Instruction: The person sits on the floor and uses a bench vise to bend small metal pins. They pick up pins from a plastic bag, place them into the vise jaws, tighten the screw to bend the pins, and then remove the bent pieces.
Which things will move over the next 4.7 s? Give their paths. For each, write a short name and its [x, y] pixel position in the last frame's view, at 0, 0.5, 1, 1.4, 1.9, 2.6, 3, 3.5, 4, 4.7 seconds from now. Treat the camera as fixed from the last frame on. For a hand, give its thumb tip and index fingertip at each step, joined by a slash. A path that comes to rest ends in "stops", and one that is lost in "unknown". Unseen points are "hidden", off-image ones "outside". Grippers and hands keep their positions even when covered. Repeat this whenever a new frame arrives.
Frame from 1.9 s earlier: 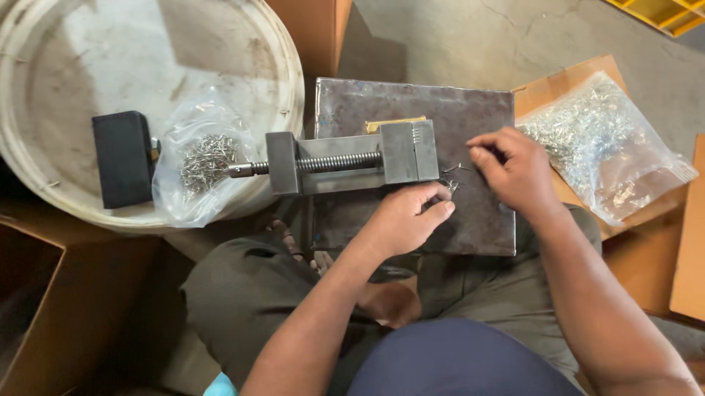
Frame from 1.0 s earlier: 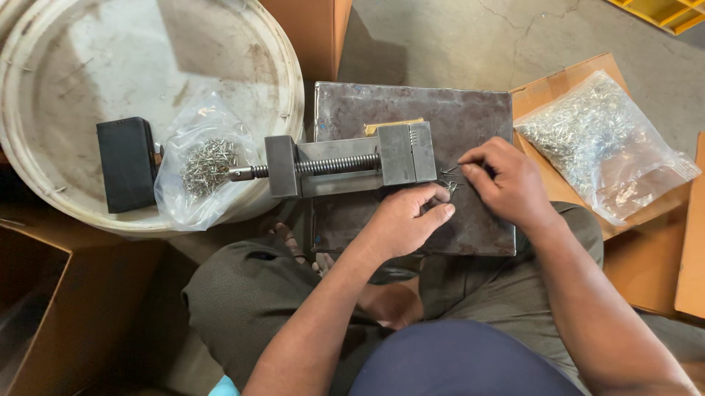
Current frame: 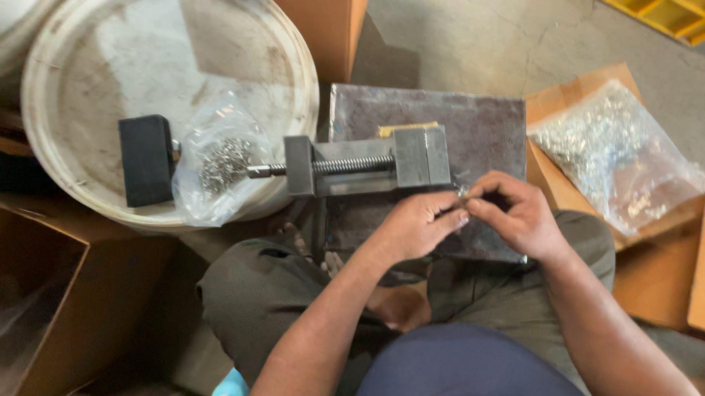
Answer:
small silver metal pin: [462, 200] [449, 142] [435, 129] [432, 132] [430, 135] hidden hidden hidden hidden hidden
left hand: [466, 217]/[465, 216] [473, 219]/[467, 213] [473, 221]/[466, 212] [474, 221]/[466, 210] [473, 221]/[467, 211] [453, 224]/[449, 221] [454, 221]/[447, 220] [457, 222]/[448, 217] [460, 218]/[458, 193] [460, 215]/[457, 213]
right hand: [476, 207]/[473, 201] [463, 144]/[464, 137] [446, 131]/[446, 124] [440, 133]/[441, 127] [441, 138]/[438, 129] [474, 183]/[475, 175] [477, 199]/[477, 186] [476, 200]/[477, 193] [479, 204]/[474, 204] [471, 211]/[469, 203]

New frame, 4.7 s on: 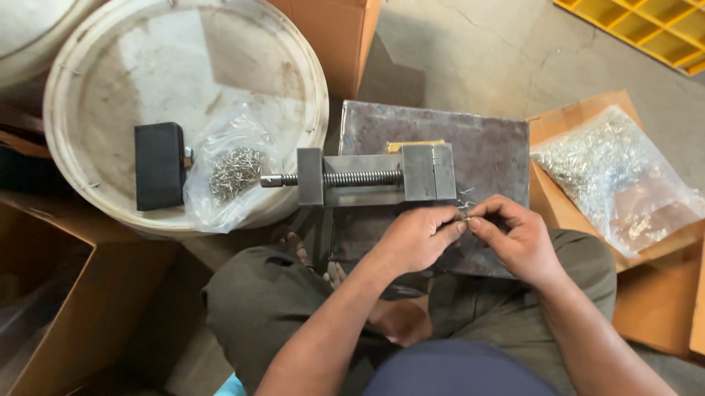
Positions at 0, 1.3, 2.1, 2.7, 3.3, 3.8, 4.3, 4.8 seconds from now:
small silver metal pin: [465, 220] [439, 155] hidden hidden hidden hidden hidden hidden
small silver metal pin: hidden hidden hidden [464, 208] [459, 215] [461, 220] [443, 147] [436, 149]
left hand: [464, 228]/[462, 226] [472, 237]/[461, 225] [448, 232]/[446, 225] [454, 231]/[447, 224] [456, 226]/[454, 220] [458, 230]/[459, 224] [465, 236]/[454, 226] [465, 238]/[455, 226]
right hand: [475, 224]/[473, 217] [449, 161]/[451, 153] [480, 216]/[481, 208] [471, 214]/[474, 207] [467, 215]/[472, 212] [471, 223]/[472, 218] [457, 147]/[459, 140] [445, 148]/[447, 142]

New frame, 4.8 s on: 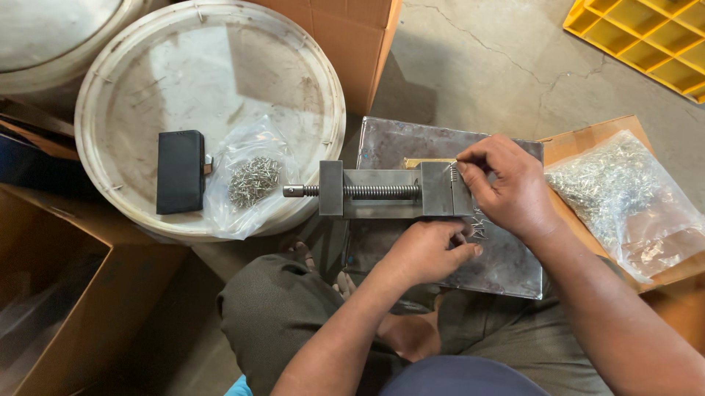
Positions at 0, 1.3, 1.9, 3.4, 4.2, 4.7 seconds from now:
small silver metal pin: hidden hidden hidden [479, 217] [466, 227] [463, 233]
left hand: [478, 252]/[467, 240] [461, 244]/[458, 233] [463, 245]/[458, 235] [469, 248]/[459, 233] [473, 246]/[465, 233] [464, 244]/[460, 237]
right hand: [463, 163]/[465, 158] [493, 221]/[493, 212] [478, 214]/[479, 205] [487, 218]/[488, 213] [473, 232]/[471, 226] [467, 239]/[463, 227]

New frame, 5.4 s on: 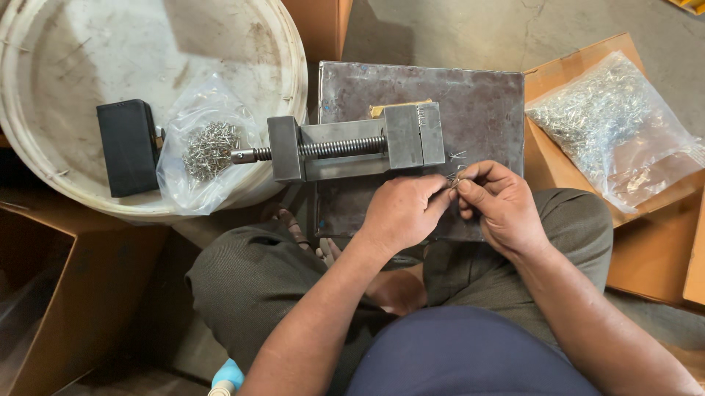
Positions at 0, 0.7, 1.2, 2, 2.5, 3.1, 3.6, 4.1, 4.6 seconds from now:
small silver metal pin: [455, 181] [457, 188] [462, 188] [426, 128] hidden hidden hidden hidden hidden
small silver metal pin: hidden hidden hidden hidden hidden [465, 173] [427, 133] [424, 135] hidden
left hand: [454, 195]/[443, 197] [455, 201]/[447, 201] [459, 197]/[451, 197] [457, 202]/[450, 202] [457, 195]/[452, 194] [458, 200]/[455, 188] [459, 212]/[448, 200] [458, 209]/[446, 205] [446, 205]/[444, 196]
right hand: [467, 184]/[464, 178] [468, 197]/[466, 189] [475, 177]/[473, 176] [435, 133]/[436, 123] [493, 161]/[478, 165] [475, 180]/[473, 172] [440, 134]/[442, 128] [432, 139]/[431, 128] [481, 158]/[481, 151]

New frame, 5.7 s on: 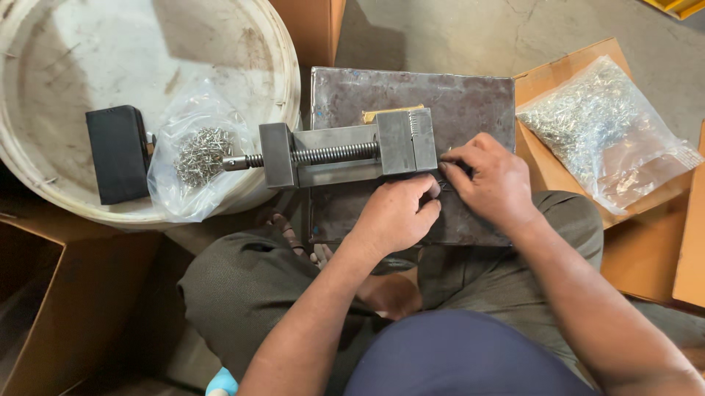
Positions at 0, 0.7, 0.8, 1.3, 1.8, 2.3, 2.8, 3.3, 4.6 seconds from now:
threaded steel vise screw: [305, 157] [305, 157] [305, 157] [305, 157] [305, 157] [305, 157] [305, 157] [305, 157] [328, 154]
small silver metal pin: hidden [464, 225] [464, 225] [462, 223] [455, 207] [452, 185] [415, 140] [414, 140] [481, 163]
left hand: [436, 204]/[433, 198] [436, 204]/[433, 196] [437, 205]/[433, 197] [440, 205]/[433, 198] [459, 217]/[446, 216] [450, 197]/[454, 215] [456, 213]/[447, 213] [455, 217]/[445, 215] [266, 137]/[259, 145]
right hand: [446, 166]/[447, 157] [471, 192]/[470, 180] [476, 202]/[473, 191] [471, 221]/[471, 215] [466, 208]/[469, 203] [465, 193]/[463, 189] [425, 141]/[429, 133] [424, 142]/[429, 135] [493, 158]/[497, 154]

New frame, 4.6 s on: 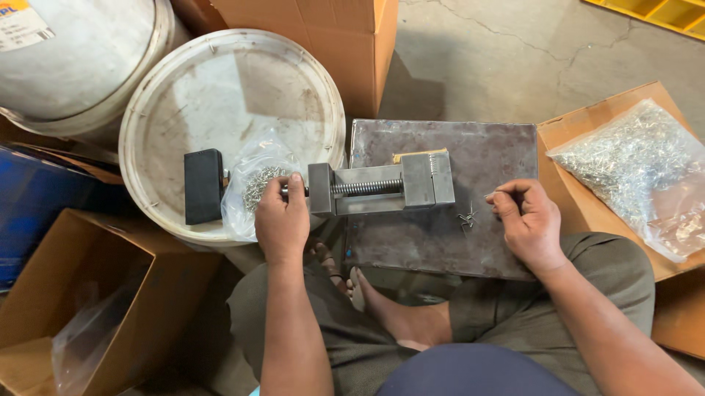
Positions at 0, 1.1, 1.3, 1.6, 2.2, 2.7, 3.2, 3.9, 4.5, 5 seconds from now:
small silver metal pin: [488, 199] [482, 199] [482, 199] [480, 200] [479, 201] [478, 203] [479, 203] [483, 198] [434, 177] [443, 178]
left hand: [298, 176]/[295, 183] [293, 175]/[273, 179] [283, 175]/[272, 177] [285, 177]/[280, 181] [285, 169]/[288, 171] [286, 168]/[290, 171] [287, 168]/[291, 172] [286, 169]/[289, 172] [287, 170]/[288, 182] [286, 170]/[288, 181]
right hand: [500, 195]/[504, 192] [491, 198]/[497, 194] [491, 198]/[496, 194] [489, 199]/[495, 195] [487, 200]/[494, 196] [488, 201]/[493, 197] [488, 201]/[494, 195] [492, 196]/[496, 190] [444, 175]/[449, 171] [452, 177]/[457, 174]

